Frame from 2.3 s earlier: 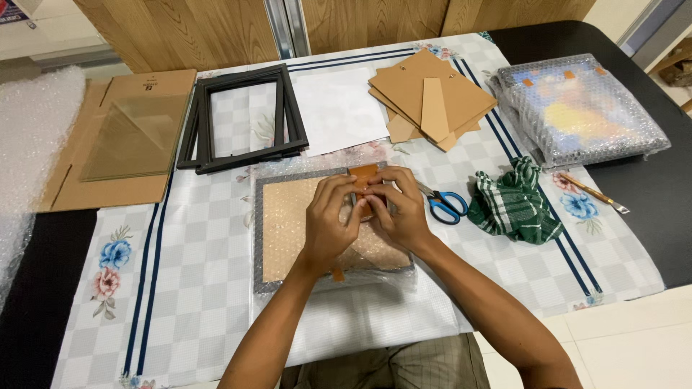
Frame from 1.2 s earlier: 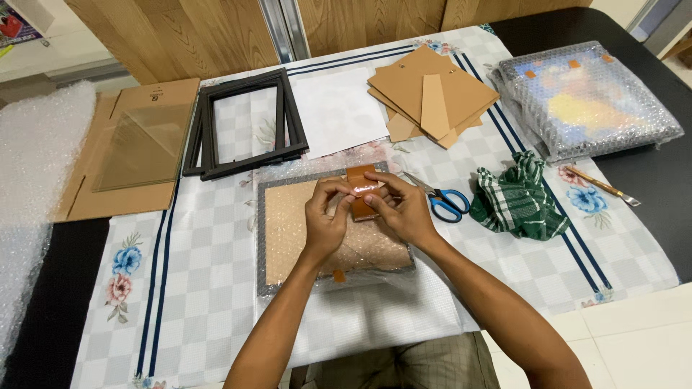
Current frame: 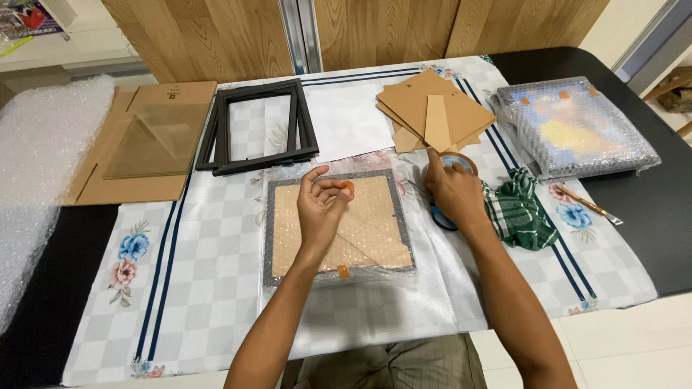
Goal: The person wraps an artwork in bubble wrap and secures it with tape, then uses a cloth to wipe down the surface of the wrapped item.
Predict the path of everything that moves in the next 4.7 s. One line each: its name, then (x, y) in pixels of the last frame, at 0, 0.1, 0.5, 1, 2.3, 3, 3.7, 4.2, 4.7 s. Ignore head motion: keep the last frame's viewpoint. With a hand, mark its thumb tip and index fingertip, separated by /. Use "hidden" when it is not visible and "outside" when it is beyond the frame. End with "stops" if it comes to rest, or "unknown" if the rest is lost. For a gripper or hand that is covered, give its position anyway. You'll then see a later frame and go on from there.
small piece of brown tape: (347, 188) (350, 191) (364, 202) (402, 239) (343, 139) (337, 141) (340, 148) (339, 168) (339, 182)
bubble-wrapped picture frame: (338, 227) (338, 227) (338, 227) (334, 228) (359, 240) stops
left hand: (349, 191)/(326, 169) (352, 198)/(330, 168) (361, 210)/(349, 173) (389, 291)/(381, 269) (340, 180)/(339, 172) (334, 174)/(339, 173) (337, 188)/(341, 185) (341, 192)/(340, 191) (340, 186)/(342, 175)
right hand: (429, 181)/(431, 147) (414, 177)/(415, 155) (366, 203)/(367, 199) (398, 260)/(403, 234) (356, 177)/(347, 143) (352, 179)/(342, 147) (355, 182)/(343, 155) (348, 176)/(347, 171) (351, 186)/(357, 166)

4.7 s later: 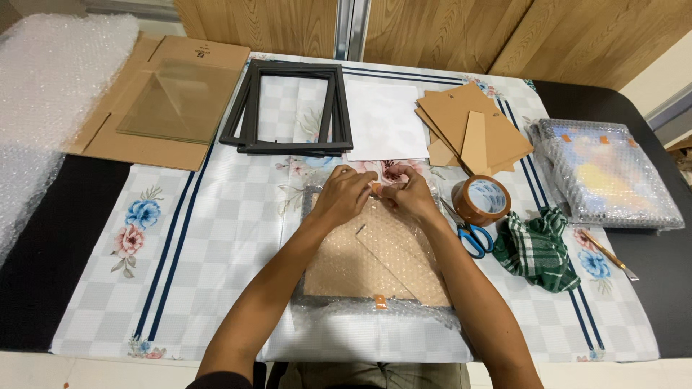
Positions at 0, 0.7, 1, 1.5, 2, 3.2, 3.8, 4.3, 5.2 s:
brown packing tape roll: (482, 200) (482, 200) (482, 200) (482, 200) (482, 200) (482, 200) (463, 194) (391, 186) (391, 190)
left hand: (371, 190)/(375, 179) (371, 186)/(371, 184) (368, 194)/(373, 164) (369, 194)/(372, 183) (367, 195)/(375, 174) (374, 193)/(373, 188) (425, 232)/(425, 213) (385, 210)/(386, 204) (385, 220)/(382, 214)
right hand: (380, 191)/(389, 171) (378, 190)/(377, 186) (380, 184)/(380, 181) (381, 193)/(379, 189) (381, 186)/(380, 185) (387, 214)/(386, 216) (463, 215)/(468, 204) (403, 210)/(424, 166) (401, 215)/(411, 207)

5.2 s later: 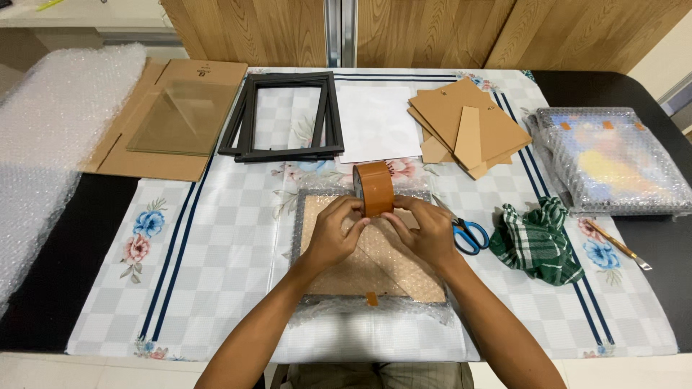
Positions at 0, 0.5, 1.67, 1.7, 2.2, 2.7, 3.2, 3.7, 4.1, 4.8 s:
brown packing tape roll: (374, 188) (372, 193) (371, 194) (371, 194) (368, 190) (369, 196) (368, 193) (373, 199) (376, 202) (385, 205)
left hand: (370, 218)/(366, 212) (374, 225)/(370, 218) (373, 226)/(372, 219) (373, 226)/(372, 219) (372, 224)/(370, 219) (376, 228)/(372, 221) (375, 227)/(374, 220) (378, 229)/(374, 222) (380, 230)/(377, 222) (381, 228)/(384, 219)
right hand: (384, 211)/(393, 204) (392, 214)/(400, 203) (390, 216)/(399, 200) (391, 216)/(399, 201) (388, 212)/(397, 197) (401, 205)/(400, 201) (398, 210)/(404, 209) (398, 210)/(400, 198) (403, 206)/(397, 206) (407, 202)/(406, 204)

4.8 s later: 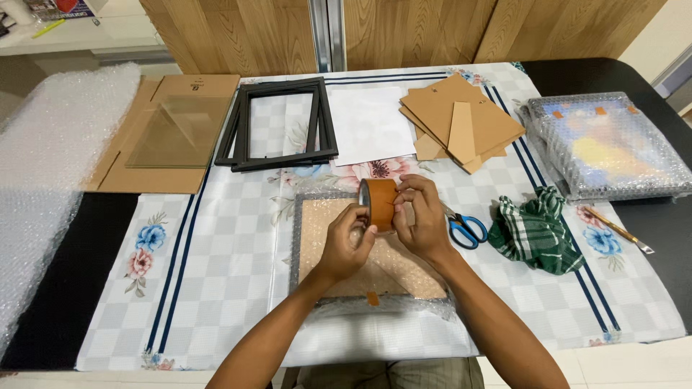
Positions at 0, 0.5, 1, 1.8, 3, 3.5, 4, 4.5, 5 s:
brown packing tape roll: (378, 204) (390, 206) (392, 211) (394, 209) (394, 217) (395, 218) (394, 214) (394, 218) (392, 212)
blue-handled scissors: (460, 225) (460, 225) (460, 225) (453, 221) (444, 215) (445, 211) (465, 209) (469, 225) (469, 225)
small piece of brown tape: hidden hidden hidden hidden hidden (402, 195) (394, 185) (393, 192) (421, 179)
left hand: (376, 228)/(379, 218) (385, 212)/(379, 172) (396, 195)/(395, 198) (393, 194)/(392, 197) (401, 206)/(395, 201) (403, 203)/(397, 199) (398, 188)/(394, 185) (391, 206)/(391, 191) (387, 200)/(382, 167)
right hand: (400, 200)/(399, 202) (413, 193)/(410, 195) (409, 194)/(408, 196) (463, 242)/(473, 231) (458, 232)/(447, 202) (460, 222)/(447, 199) (474, 222)/(476, 203) (395, 202)/(398, 184) (424, 185)/(424, 182)

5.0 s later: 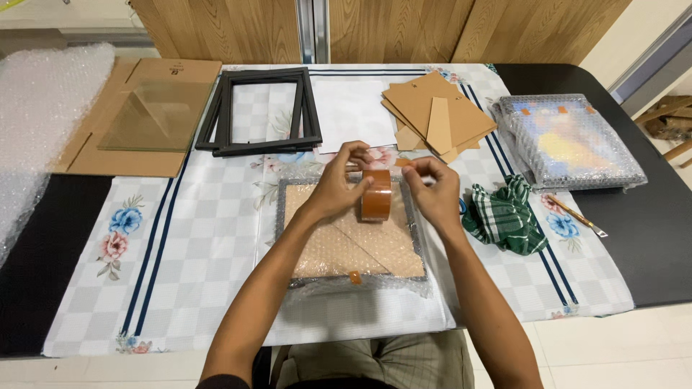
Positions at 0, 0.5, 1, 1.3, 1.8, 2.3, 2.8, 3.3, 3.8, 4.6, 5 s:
brown packing tape roll: (375, 196) (387, 156) (379, 141) stops
small piece of brown tape: (403, 162) (396, 142) (389, 131) (368, 168) (352, 185) (359, 195) hidden hidden hidden (429, 268) (427, 268)
left hand: (371, 181)/(367, 149) (338, 197)/(345, 179) (337, 196)/(348, 175) (353, 188)/(346, 169) (351, 192)/(347, 194) (355, 204)/(349, 200) (411, 292)/(419, 267) (421, 288)/(418, 278) (422, 275)/(422, 272) (418, 274)/(414, 274) (419, 274)/(418, 263)
right hand: (406, 168)/(406, 166) (382, 170)/(398, 144) (370, 158)/(373, 137) (371, 176)/(371, 173) (356, 192)/(362, 172) (368, 199)/(360, 191) (435, 246)/(437, 229) (431, 287)/(443, 240) (457, 255)/(459, 233) (429, 280)/(427, 270) (426, 275)/(423, 267)

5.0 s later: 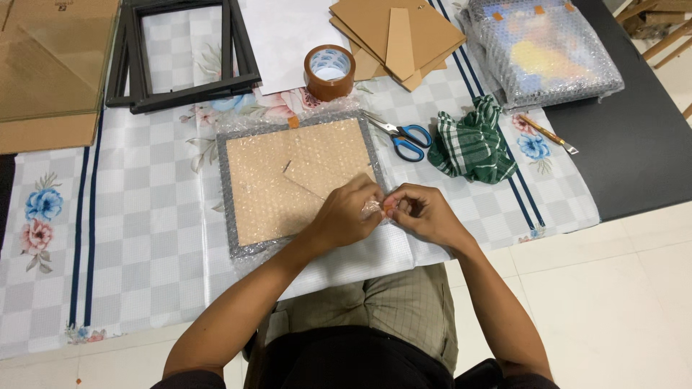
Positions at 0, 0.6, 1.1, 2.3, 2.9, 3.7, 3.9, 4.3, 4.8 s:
brown packing tape roll: (330, 72) (330, 72) (330, 72) (297, 113) (296, 113) (297, 121) (299, 124) (291, 122) (299, 121)
left hand: (382, 216)/(380, 205) (383, 216)/(384, 211) (370, 207)/(377, 184) (293, 143)/(286, 132) (295, 145)/(287, 134) (296, 142)/(289, 133) (297, 142)/(290, 135) (299, 143)/(291, 135) (303, 145)/(292, 139)
right hand: (390, 216)/(386, 208) (387, 210)/(397, 180) (373, 135)/(378, 121) (305, 131)/(314, 101) (309, 123)/(308, 118) (305, 124)/(317, 119) (313, 116)/(317, 117) (308, 111)/(311, 109) (305, 121)/(309, 122)

